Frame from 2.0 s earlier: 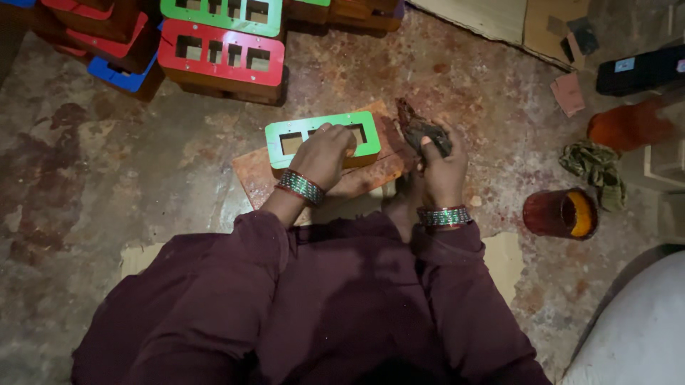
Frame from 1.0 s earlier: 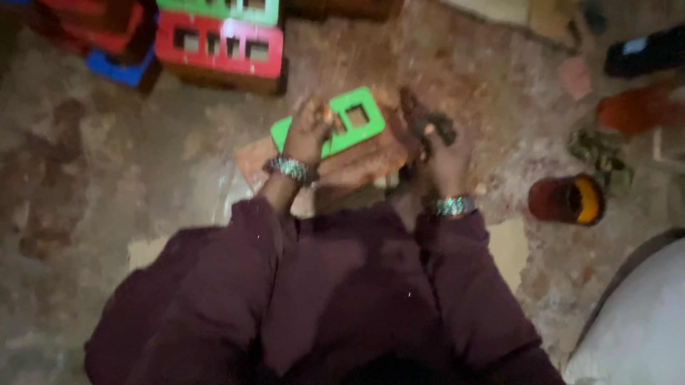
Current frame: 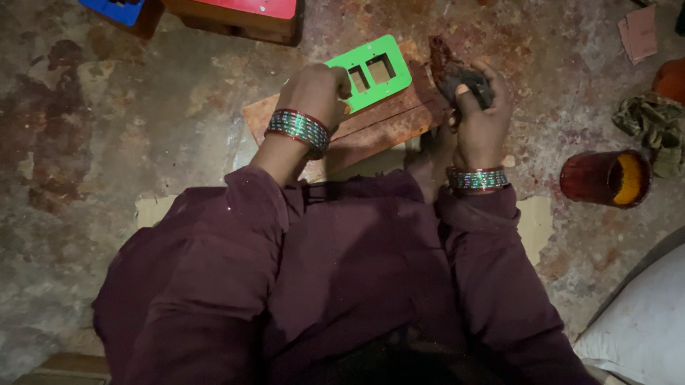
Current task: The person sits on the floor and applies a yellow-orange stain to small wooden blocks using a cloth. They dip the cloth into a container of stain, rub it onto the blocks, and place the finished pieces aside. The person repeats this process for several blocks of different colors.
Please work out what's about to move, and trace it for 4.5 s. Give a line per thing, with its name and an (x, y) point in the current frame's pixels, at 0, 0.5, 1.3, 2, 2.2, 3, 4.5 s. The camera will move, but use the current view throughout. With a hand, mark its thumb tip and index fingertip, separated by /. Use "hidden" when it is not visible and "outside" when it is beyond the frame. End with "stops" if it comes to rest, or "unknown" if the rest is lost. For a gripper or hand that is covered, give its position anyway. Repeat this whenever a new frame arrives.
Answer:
green-faced stained wooden box: (348, 82) (358, 81) (366, 86) (368, 82) (368, 82) (368, 82) (372, 73)
dark stain-soaked cloth: (458, 77) (443, 80) (445, 83) (456, 79) stops
left hand: (343, 103)/(342, 91) (348, 107)/(350, 105) (366, 86)/(365, 85) (324, 40)/(314, 32) (317, 51)/(311, 18) (318, 34)/(307, 32) (384, 123)/(388, 109)
right hand: (462, 90)/(479, 66) (445, 94)/(458, 72) (447, 94)/(460, 69) (458, 92)/(475, 70) (459, 90)/(478, 64) stops

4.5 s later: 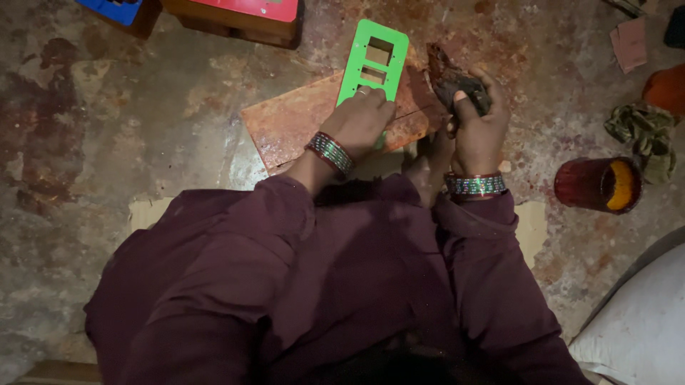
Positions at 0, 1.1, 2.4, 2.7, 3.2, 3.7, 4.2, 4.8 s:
left hand: (381, 127)/(385, 113) (383, 125)/(383, 124) (383, 131)/(389, 116) (386, 139)/(381, 134) (384, 133)/(390, 119) (370, 79)/(361, 79) (344, 59)/(352, 45) (332, 43)/(319, 52)

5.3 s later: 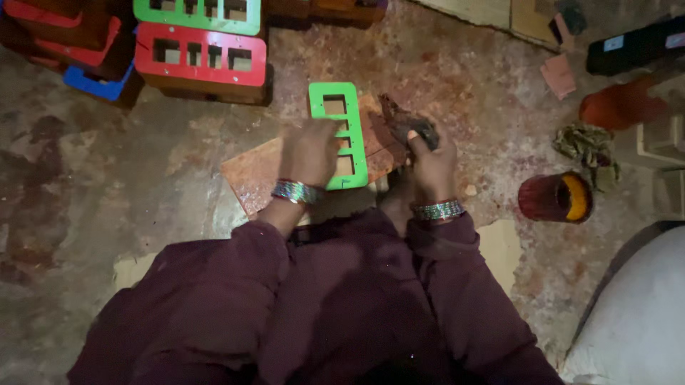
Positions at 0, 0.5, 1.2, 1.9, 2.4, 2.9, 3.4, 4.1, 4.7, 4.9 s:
green-faced stained wooden box: (338, 135) (339, 135) (339, 135) (265, 96) (161, 11) (161, 19) stops
dark stain-soaked cloth: (408, 124) (407, 124) (404, 123) (406, 118) (406, 125) (402, 109) (412, 113) (394, 136) (399, 128) (398, 130)
left hand: (334, 140)/(339, 126) (344, 156)/(354, 144) (341, 156)/(342, 145) (251, 112)/(248, 102) (169, 40)/(161, 32) (17, 188)/outside (270, 167)/(250, 143) (325, 229)/(306, 195) (337, 228)/(316, 206) (338, 231)/(316, 206)
right hand: (412, 135)/(421, 116) (410, 135)/(418, 114) (407, 132)/(416, 110) (407, 125)/(415, 107) (409, 133)/(417, 112) (404, 116)/(413, 96) (413, 113)/(423, 93) (398, 147)/(402, 125) (402, 138)/(407, 116) (401, 139)/(405, 116)

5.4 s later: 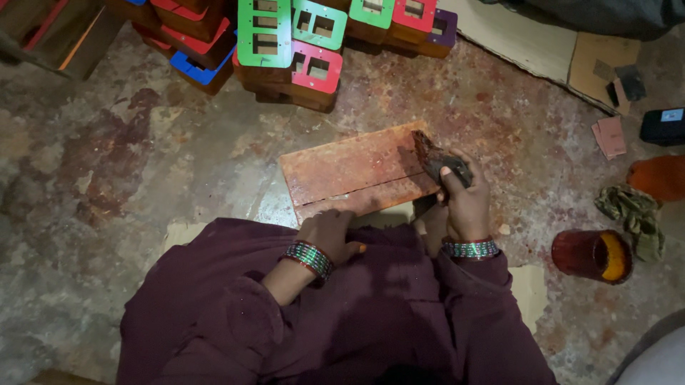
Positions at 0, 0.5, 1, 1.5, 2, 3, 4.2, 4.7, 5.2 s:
dark stain-soaked cloth: (442, 161) (441, 161) (439, 162) (439, 161) (439, 161) (472, 125) (490, 123) (498, 127) (495, 126)
left hand: (365, 248)/(350, 219) (365, 249)/(352, 218) (365, 251)/(350, 224) (366, 251)/(351, 223) (366, 251)/(351, 224) (407, 221)/(394, 192) unknown
right hand: (444, 170)/(451, 149) (443, 172)/(450, 149) (441, 172)/(449, 149) (440, 172)/(448, 149) (442, 171)/(449, 148) (483, 151)/(480, 152) (498, 142)/(498, 139) (500, 144)/(502, 138) (497, 145)/(501, 134)

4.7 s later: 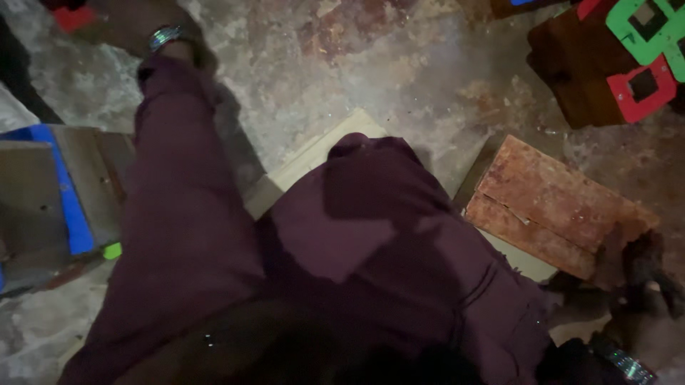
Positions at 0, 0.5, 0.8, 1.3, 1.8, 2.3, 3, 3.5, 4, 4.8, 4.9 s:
dark stain-soaked cloth: (649, 267) (648, 265) (645, 267) (630, 263) (621, 249) (599, 219) (601, 201) (617, 219) (610, 236) (601, 244) (598, 237)
stack of wooden boxes with red, blue and green faces: (77, 14) (76, 12) outside outside outside outside outside (219, 37) stops
left hand: (169, 4)/outside (165, 10)/outside (168, 11)/outside (175, 12)/outside (238, 43)/outside (303, 65)/(265, 27) (345, 84)/(327, 57) (354, 44)/(335, 31) (508, 125)/(478, 138) (508, 197)/(493, 186) (515, 192)/(503, 181)
right hand: (632, 282)/(639, 278) (629, 281)/(643, 275) (625, 281)/(643, 275) (604, 280)/(627, 271) (613, 258)/(627, 249) (591, 227)/(616, 220) (596, 210)/(620, 203) (617, 221)/(642, 217) (607, 242)/(629, 237) (594, 247)/(616, 241) (594, 242)/(616, 235)

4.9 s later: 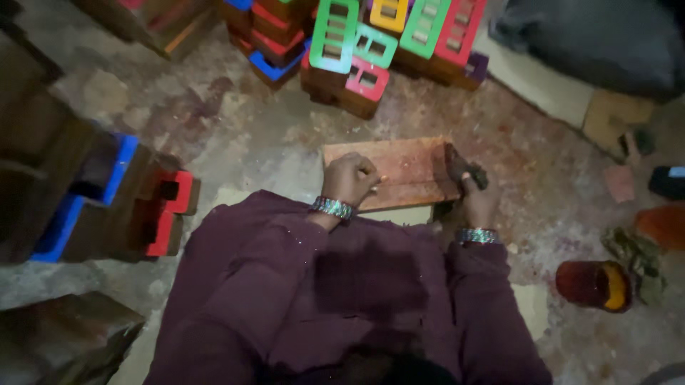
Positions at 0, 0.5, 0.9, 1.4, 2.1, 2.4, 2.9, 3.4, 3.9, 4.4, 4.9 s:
dark stain-soaked cloth: (464, 169) (479, 149) (480, 149) (477, 153) (456, 160) (457, 166) (467, 180) (479, 184) stops
green-faced box with pale wooden sides: outside outside outside outside (301, 153) (377, 168) (381, 182) (392, 178) stops
left hand: (381, 175)/(369, 173) (136, 76)/(66, 41) (7, 80)/outside (24, 141)/outside (273, 169)/(258, 129) (344, 180)/(338, 147) (353, 212)/(349, 178) (367, 203)/(358, 175) (364, 210)/(357, 176) (366, 211)/(360, 175) (371, 211)/(361, 176)
right hand: (464, 173)/(472, 160) (478, 148)/(484, 139) (480, 148)/(488, 138) (476, 153)/(482, 144) (456, 158)/(468, 154) (459, 169)/(465, 162) (469, 192)/(477, 178) (479, 194)/(488, 178) stops

